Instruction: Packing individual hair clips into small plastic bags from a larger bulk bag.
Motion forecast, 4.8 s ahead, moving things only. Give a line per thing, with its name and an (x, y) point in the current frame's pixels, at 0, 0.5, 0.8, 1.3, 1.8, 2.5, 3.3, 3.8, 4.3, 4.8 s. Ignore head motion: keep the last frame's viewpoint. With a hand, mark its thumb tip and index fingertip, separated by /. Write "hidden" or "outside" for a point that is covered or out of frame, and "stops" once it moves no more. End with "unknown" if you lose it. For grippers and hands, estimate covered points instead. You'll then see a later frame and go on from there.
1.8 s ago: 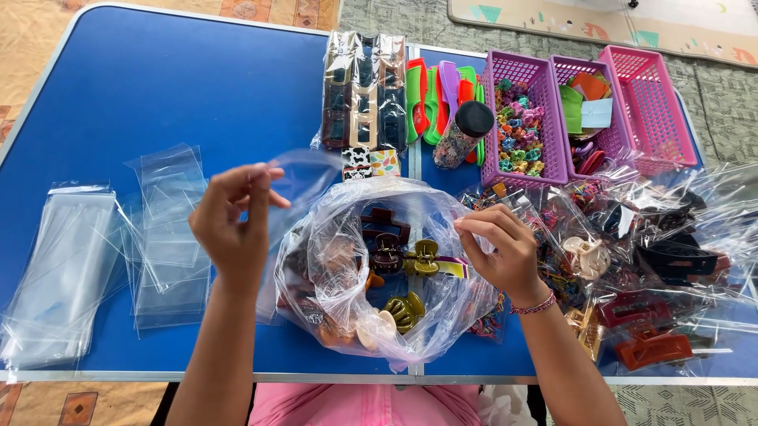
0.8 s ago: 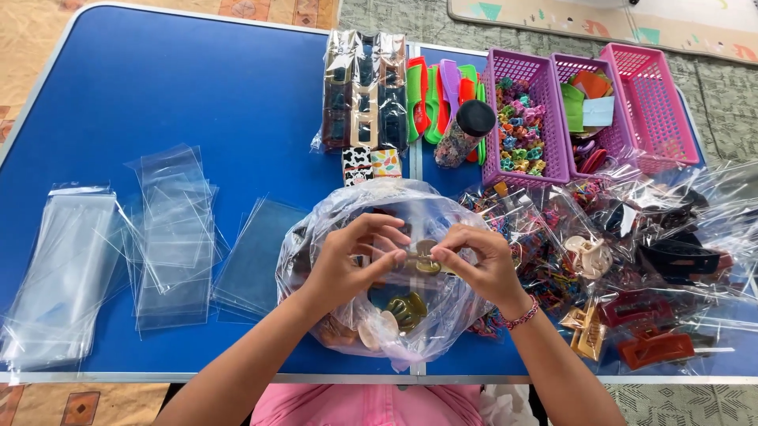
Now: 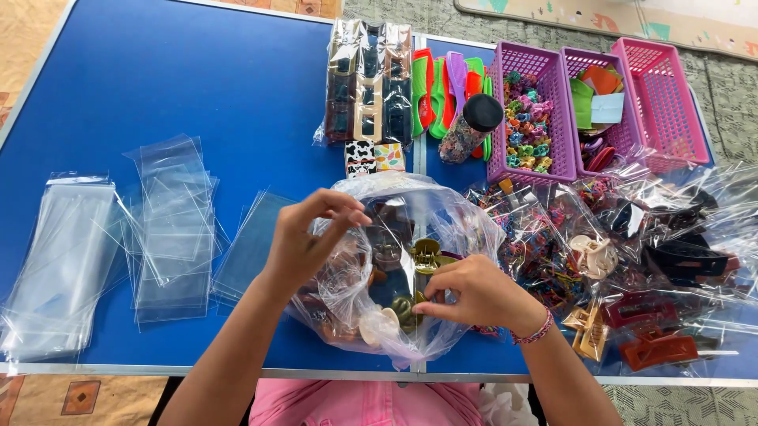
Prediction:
olive green claw hair clip: (406, 312) (474, 245) (454, 245) (439, 248) (430, 252) (435, 252) (428, 253) stops
small clear plastic bag: (388, 251) (403, 289) (389, 300) (390, 304) (390, 303) (384, 308) (391, 301) (402, 272) (404, 266) (407, 266)
left hand: (357, 210)/(362, 206) (399, 252)/(405, 252) (409, 264)/(414, 264) (412, 269)/(420, 269) (411, 269)/(419, 266) (409, 260)/(417, 257) (405, 254)/(414, 237) (414, 274)/(419, 224) (414, 276)/(419, 230) (415, 280)/(420, 222)
right hand: (420, 302)/(425, 302) (496, 229)/(483, 235) (474, 232)/(460, 232) (463, 232)/(454, 231) (456, 238)/(458, 238) (444, 247)/(453, 243) (424, 275)/(442, 252) (428, 267)/(446, 256) (436, 267)/(447, 246) (435, 265)/(436, 241)

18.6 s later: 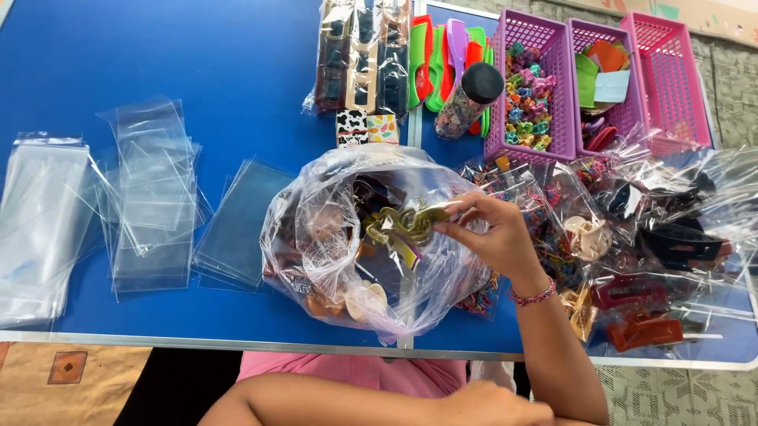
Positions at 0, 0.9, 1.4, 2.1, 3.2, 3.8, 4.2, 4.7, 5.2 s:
olive green claw hair clip: (419, 222) (447, 195) (422, 194) (426, 207) (409, 228) (413, 222) (406, 224) (411, 238) (402, 236)
small clear plastic bag: (405, 227) (428, 194) (423, 199) (426, 204) (427, 227) (428, 225) (433, 229) (433, 241) (431, 239)
left hand: outside/(521, 419) (410, 209)/(374, 139) (405, 212)/(385, 151) (408, 215)/(401, 172) (420, 254)/(424, 198) (415, 245)/(418, 193) (421, 252)/(423, 205) (426, 275)/(431, 223) (422, 271)/(423, 222)
right hand: (440, 229)/(445, 216) (459, 201)/(472, 196) (433, 223)/(444, 218) (454, 211)/(478, 185) (427, 236)/(433, 202) (432, 232)/(441, 209) (425, 234)/(440, 213) (427, 247)/(437, 223) (423, 238)/(435, 220)

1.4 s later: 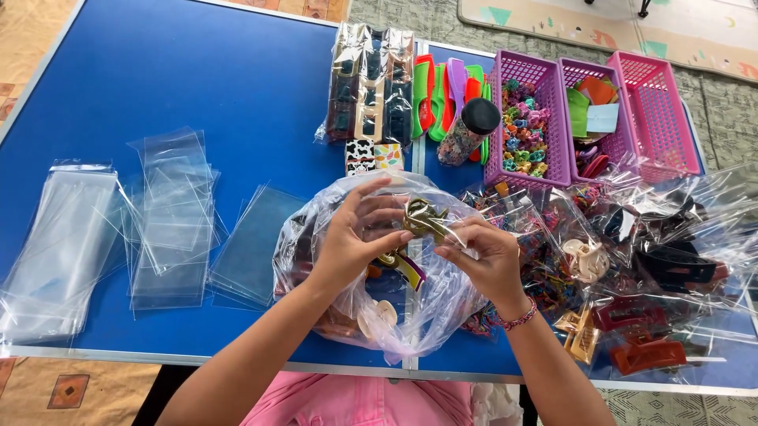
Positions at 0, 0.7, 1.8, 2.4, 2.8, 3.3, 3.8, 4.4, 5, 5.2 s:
olive green claw hair clip: (425, 220) (429, 232) (413, 252) (418, 247) (411, 248) (416, 262) (407, 259) (388, 221) (404, 239) (449, 261)
small clear plastic bag: (426, 225) (429, 229) (431, 251) (432, 249) (436, 253) (437, 265) (435, 263) (427, 223) (429, 235) (448, 252)
left hand: (410, 237)/(391, 180) (413, 240)/(406, 200) (424, 277)/(428, 224) (420, 268)/(421, 219) (425, 275)/(427, 230) (430, 297)/(434, 247) (427, 294)/(427, 246) (406, 242)/(390, 214) (420, 264)/(410, 208) (429, 271)/(434, 230)
right hand: (437, 247)/(447, 242) (456, 236)/(478, 212) (431, 260)/(436, 227) (435, 256)/(444, 234) (429, 258)/(443, 237) (431, 271)/(440, 247) (427, 261)/(438, 244) (510, 221)/(501, 210) (461, 241)/(491, 184) (467, 231)/(496, 187)

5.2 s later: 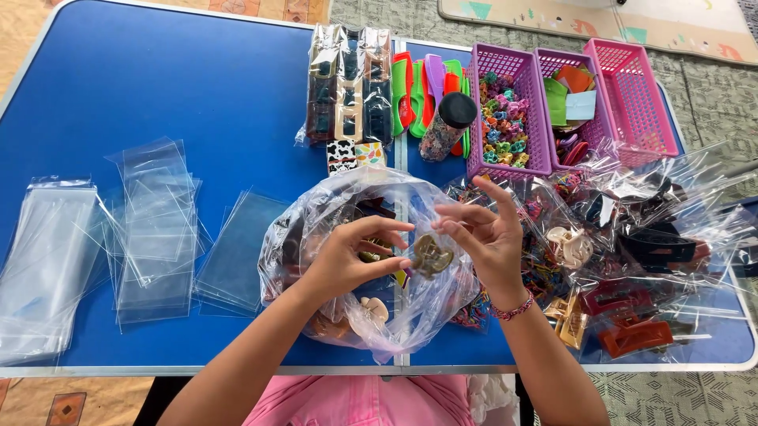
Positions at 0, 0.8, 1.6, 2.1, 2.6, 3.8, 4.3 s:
olive green claw hair clip: (431, 256) (396, 263) (411, 252) (418, 247) (620, 232) (628, 258) (628, 258)
small clear plastic bag: (429, 246) (405, 248) (415, 243) (423, 245) (637, 221) (648, 244) (640, 250)
left hand: (411, 267)/(413, 226) (389, 234)/(400, 220) (402, 246)/(408, 225) (399, 248)/(405, 240) (380, 237)/(384, 220) (370, 235)/(371, 227) (356, 226)/(358, 222)
right hand: (447, 225)/(473, 180) (428, 237)/(439, 218) (444, 227)/(446, 227) (418, 252)/(422, 232) (656, 229)/(674, 225) (661, 243)/(694, 247) (717, 252)/(757, 267)

